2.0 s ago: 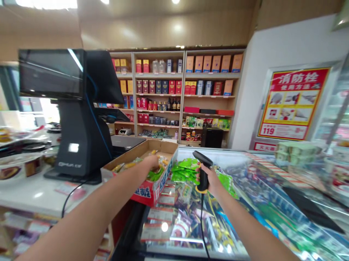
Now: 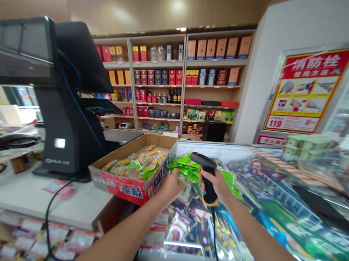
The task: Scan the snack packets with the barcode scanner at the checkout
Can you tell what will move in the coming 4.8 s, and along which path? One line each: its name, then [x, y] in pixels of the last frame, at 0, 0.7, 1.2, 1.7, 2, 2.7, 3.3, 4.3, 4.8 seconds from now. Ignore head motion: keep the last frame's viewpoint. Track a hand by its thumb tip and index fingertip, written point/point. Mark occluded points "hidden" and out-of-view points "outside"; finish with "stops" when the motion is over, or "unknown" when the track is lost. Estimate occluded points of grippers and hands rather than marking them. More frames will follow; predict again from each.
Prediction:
black and yellow barcode scanner: [208, 176] [210, 173] [208, 173] [211, 173] [205, 179] [205, 180] [214, 169] [212, 171] [210, 172]
small clear snack packet: [178, 188] [185, 192] stops
small clear snack packet: hidden hidden hidden [182, 164] [177, 164] [177, 165] hidden [180, 185] [180, 185]
left hand: [183, 182]/[180, 173] [155, 156]/[154, 152] [160, 152]/[156, 148] [189, 169]/[179, 159] [181, 171]/[175, 163] [181, 172]/[177, 163] [176, 172]/[179, 164] [162, 159]/[160, 154] [162, 155]/[158, 152]
right hand: [200, 170]/[199, 173] [201, 169]/[201, 172] [200, 171]/[201, 175] [203, 169]/[202, 171] [197, 179]/[199, 182] [197, 178]/[199, 184] [207, 164]/[207, 166] [204, 168]/[204, 170] [202, 169]/[202, 173]

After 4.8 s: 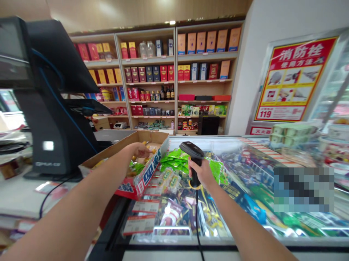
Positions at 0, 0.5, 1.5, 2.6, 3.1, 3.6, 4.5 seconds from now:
black and yellow barcode scanner: [195, 162] [194, 162] [190, 170] [200, 159] [199, 159] [199, 159] [196, 163]
small clear snack packet: [149, 149] [153, 152] [165, 158] [175, 181] stops
right hand: [187, 160]/[189, 164] [186, 161]/[187, 164] [182, 170]/[186, 175] [193, 155]/[193, 157] [193, 155]/[193, 157] [192, 156]/[192, 158] [188, 161]/[190, 165]

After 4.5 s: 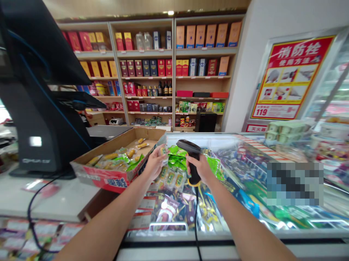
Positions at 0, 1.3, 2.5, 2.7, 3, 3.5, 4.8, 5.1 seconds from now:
small clear snack packet: [164, 152] [170, 157] [176, 164] [176, 164] [176, 164] hidden hidden hidden
yellow snack in clear wrapper: hidden hidden [141, 142] [140, 134] [163, 140] [160, 152] [166, 160] [169, 167]
left hand: [168, 154]/[166, 145] [173, 159]/[171, 152] [137, 156]/[137, 153] [141, 140]/[135, 139] [160, 139]/[162, 147] [161, 155]/[162, 161] [167, 161]/[163, 162] [160, 152]/[160, 149]

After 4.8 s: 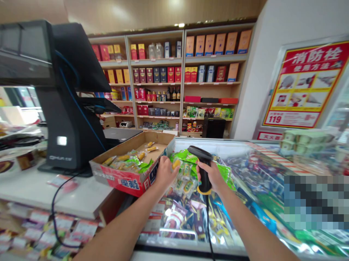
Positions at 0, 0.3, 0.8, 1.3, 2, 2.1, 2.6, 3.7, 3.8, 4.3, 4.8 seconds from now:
black and yellow barcode scanner: [203, 167] [203, 167] [204, 167] [203, 167] [199, 168] [199, 169] [199, 169] [237, 155] [232, 155] [212, 160] [211, 160]
yellow snack in clear wrapper: [176, 165] [179, 172] stops
green snack packet: [145, 167] [145, 167] [144, 166] [154, 135] [172, 153] [171, 153] [170, 154] [200, 158] [200, 158] hidden hidden
green snack packet: hidden hidden hidden hidden [132, 161] [132, 161] [132, 161] [132, 161] [133, 159] [134, 154] [135, 149]
left hand: [177, 165]/[172, 166] [171, 157]/[170, 154] [147, 168]/[146, 167] [149, 133]/[146, 135] [166, 152]/[166, 155] [165, 152]/[165, 155] [164, 152]/[165, 155] [198, 146]/[198, 146] [181, 142]/[180, 142] [136, 156]/[137, 154] [132, 136]/[133, 135]
right hand: [197, 162]/[197, 167] [196, 162]/[197, 167] [196, 162]/[197, 168] [196, 162]/[197, 168] [194, 175]/[199, 178] [196, 178]/[198, 178] [196, 178]/[200, 179] [237, 149]/[235, 151] [229, 150]/[227, 151] [206, 158]/[205, 157] [204, 159]/[204, 160]

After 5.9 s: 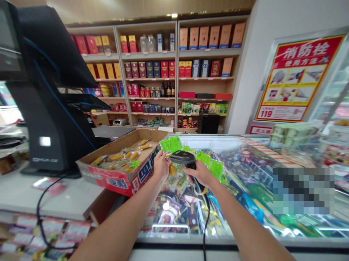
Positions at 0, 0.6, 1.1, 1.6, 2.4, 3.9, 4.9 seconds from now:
black and yellow barcode scanner: [189, 167] [207, 155] [246, 150] [234, 148] [201, 158] [191, 166] [227, 160]
green snack packet: [171, 145] [181, 147] [204, 159] [202, 158] hidden hidden hidden
green snack packet: [134, 165] [134, 165] [134, 165] [132, 165] [130, 164] [168, 148] [188, 154]
left hand: [169, 149]/[168, 148] [175, 152]/[174, 151] [204, 157]/[200, 155] [179, 138]/[175, 131] [134, 166]/[136, 163] [163, 150]/[163, 147] [191, 157]/[184, 145]
right hand: [183, 169]/[189, 177] [201, 150]/[203, 157] [245, 143]/[245, 150] [229, 142]/[230, 147] [194, 160]/[197, 164] [186, 172]/[189, 175] [220, 155]/[222, 162]

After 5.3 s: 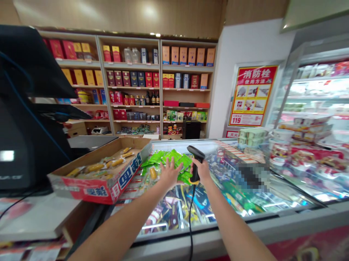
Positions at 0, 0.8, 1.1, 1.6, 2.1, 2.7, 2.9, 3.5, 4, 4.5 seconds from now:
black and yellow barcode scanner: [196, 162] [196, 167] [190, 169] [179, 165] [183, 168] [178, 172] [178, 172] [190, 162] [187, 166] [184, 167]
yellow snack in clear wrapper: hidden hidden hidden hidden [152, 154] [156, 159] [156, 160] [166, 174] stops
left hand: [185, 185]/[183, 163] [174, 170]/[173, 161] [114, 166]/[110, 165] [109, 170]/[106, 169] [150, 159]/[149, 163] [154, 165]/[153, 170] [155, 166]/[153, 170] [167, 177]/[166, 179] [137, 150]/[136, 149] [122, 169]/[123, 164]
right hand: [191, 158]/[193, 164] [191, 163]/[192, 166] [184, 165]/[185, 167] [173, 163]/[174, 165] [179, 165]/[178, 166] [173, 167]/[173, 169] [173, 167]/[173, 170] [187, 158]/[186, 159] [182, 161]/[182, 162] [179, 164]/[179, 165]

